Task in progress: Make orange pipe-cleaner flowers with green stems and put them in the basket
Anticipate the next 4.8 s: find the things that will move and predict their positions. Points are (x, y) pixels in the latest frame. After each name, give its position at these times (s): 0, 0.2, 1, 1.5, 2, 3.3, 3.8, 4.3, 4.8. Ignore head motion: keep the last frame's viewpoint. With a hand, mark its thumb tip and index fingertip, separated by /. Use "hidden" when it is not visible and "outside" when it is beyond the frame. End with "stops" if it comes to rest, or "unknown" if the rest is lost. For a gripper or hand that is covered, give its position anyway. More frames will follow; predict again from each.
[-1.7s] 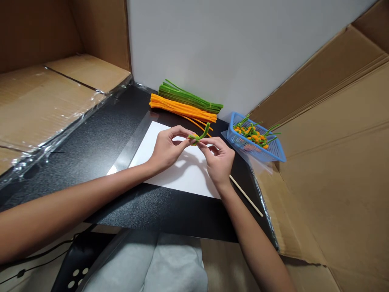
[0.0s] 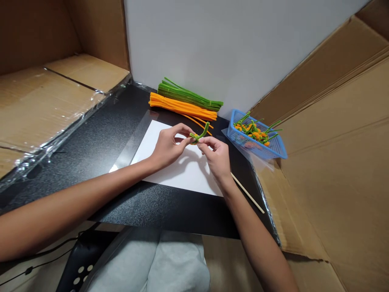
orange pipe-cleaner flower with green stem: (196, 137) (195, 137) (196, 142) (196, 142) (199, 155) (184, 148) (183, 148) (182, 149) (182, 152)
left hand: (195, 138)/(195, 136) (197, 138)/(192, 136) (196, 141)/(199, 137) (201, 150)/(200, 143) (196, 155)/(200, 155) (197, 127)/(187, 148) (195, 126)/(182, 149) (197, 132)/(181, 150) (200, 134)/(183, 155)
right hand: (197, 143)/(197, 145) (198, 141)/(198, 138) (197, 144)/(198, 139) (198, 147)/(198, 140) (199, 152)/(198, 150) (189, 150)/(187, 153) (184, 154)/(186, 156) (185, 156)/(190, 158) (183, 159)/(186, 161)

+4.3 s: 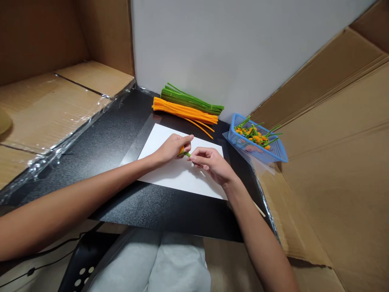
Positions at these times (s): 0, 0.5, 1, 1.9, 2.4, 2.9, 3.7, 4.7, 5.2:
orange pipe-cleaner flower with green stem: (184, 152) (184, 155) (180, 151) (213, 134) (251, 123) (267, 147) stops
left hand: (199, 136)/(183, 153) (202, 138)/(186, 158) (195, 131)/(179, 148) (188, 128)/(190, 135) (190, 129)/(189, 138) (171, 116)/(171, 102) (161, 114)/(158, 103) (158, 110)/(156, 105) (160, 114)/(163, 109)
right hand: (188, 159)/(192, 161) (186, 162)/(188, 164) (184, 157)/(186, 159) (223, 136)/(221, 134) (272, 131)/(272, 124) (196, 151)/(198, 135) (216, 148)/(205, 154) (203, 151)/(196, 149) (205, 135)/(204, 135)

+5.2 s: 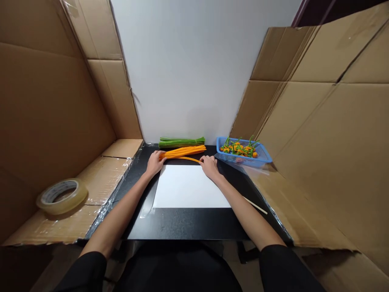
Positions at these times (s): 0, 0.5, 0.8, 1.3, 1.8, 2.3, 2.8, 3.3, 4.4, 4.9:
orange pipe cleaner: (185, 158) (194, 169) (179, 177) (168, 169) (155, 176) (154, 180) (154, 182) (154, 183) (147, 162) (159, 169)
orange pipe cleaner: (188, 159) (195, 173) (179, 178) (170, 170) (181, 177) (192, 206) (202, 204) (203, 201) (210, 211) (217, 204)
bundle of orange pipe cleaners: (184, 151) (180, 154) (175, 154) stops
left hand: (165, 159)/(166, 154) (159, 157)/(160, 153) (175, 165)/(177, 166) (179, 166)/(181, 163) (179, 163)/(183, 163) (184, 166)/(185, 166) (185, 168)/(186, 167) (186, 169)/(187, 166) (184, 170)/(185, 172) (186, 172)/(186, 172)
right hand: (200, 163)/(200, 162) (215, 171)/(216, 173) (203, 174)/(203, 176) (194, 164)/(195, 161) (204, 154)/(199, 159) (188, 164)/(191, 166) (189, 165)/(190, 164) (189, 166)/(189, 167) (187, 170)/(188, 172) (188, 171)/(187, 174)

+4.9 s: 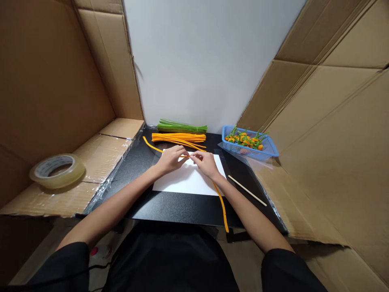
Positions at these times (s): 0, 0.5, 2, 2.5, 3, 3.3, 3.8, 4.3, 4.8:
orange pipe cleaner: (160, 151) (164, 141) (155, 155) (156, 155) (154, 149) (155, 154) (160, 153) (155, 148) (158, 152)
orange pipe cleaner: (218, 191) (219, 198) (218, 195) (215, 192) (224, 188) (220, 189) (216, 171) (213, 173) (218, 156)
thin wooden stick: (247, 190) (247, 190) (247, 190) (247, 190) (247, 190) (247, 190) (245, 183) (244, 179) (250, 171)
left hand: (188, 157)/(188, 157) (188, 157)/(189, 161) (186, 158)/(185, 161) (185, 157)/(187, 160) (187, 161)/(188, 166) (187, 159)/(188, 158) (189, 163)/(190, 167) (177, 155)/(180, 157) (173, 153)/(174, 153)
right hand: (190, 156)/(189, 158) (189, 161)/(193, 163) (189, 160)/(188, 164) (189, 159)/(187, 163) (190, 167)/(192, 167) (190, 164)/(190, 167) (205, 170)/(204, 174) (235, 182)/(238, 180) (245, 165)/(244, 168)

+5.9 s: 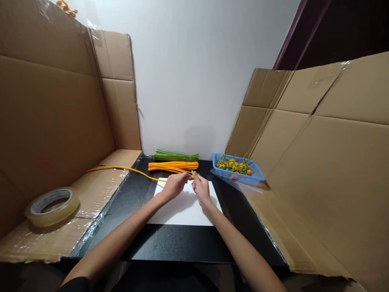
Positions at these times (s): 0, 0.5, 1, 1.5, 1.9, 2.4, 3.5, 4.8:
orange pipe cleaner: (125, 168) (125, 169) (124, 170) (123, 170) (123, 170) (122, 167) (132, 172) (137, 174)
orange pipe cleaner: (170, 180) (168, 185) (169, 184) (167, 179) (166, 173) (166, 175) (176, 172) (187, 166)
thin wooden stick: (197, 184) (195, 195) (196, 192) (192, 190) (186, 195) (194, 195) (201, 198) (200, 187)
left hand: (187, 178)/(190, 179) (186, 176)/(186, 176) (190, 180)/(189, 180) (189, 187)/(186, 188) (183, 188)/(187, 188) (186, 180)/(186, 178) (185, 188)/(191, 189) (184, 188)/(188, 189)
right hand: (192, 171)/(190, 180) (190, 174)/(187, 178) (192, 174)/(190, 186) (187, 185)/(191, 196) (179, 195)/(182, 201) (185, 181)/(186, 188) (187, 182)/(185, 189) (187, 186)/(186, 185)

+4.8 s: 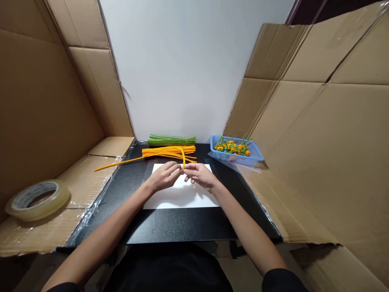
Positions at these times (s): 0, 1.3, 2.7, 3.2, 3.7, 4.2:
orange pipe cleaner: (126, 162) (127, 166) (195, 161) (203, 161) (205, 157) (199, 157)
orange pipe cleaner: (182, 151) (183, 153) (212, 185) (206, 170) (206, 163) (210, 161)
thin wooden stick: (194, 173) (195, 174) (198, 166) (194, 151) (205, 177) (184, 172)
left hand: (180, 173)/(183, 174) (180, 174)/(186, 173) (178, 167)/(181, 166) (177, 160)/(178, 161) (184, 171)/(185, 172) (179, 174)/(182, 177)
right hand: (182, 171)/(181, 170) (185, 173)/(184, 174) (182, 173)/(179, 172) (183, 167)/(181, 164) (186, 170)/(188, 167) (185, 170)/(186, 170)

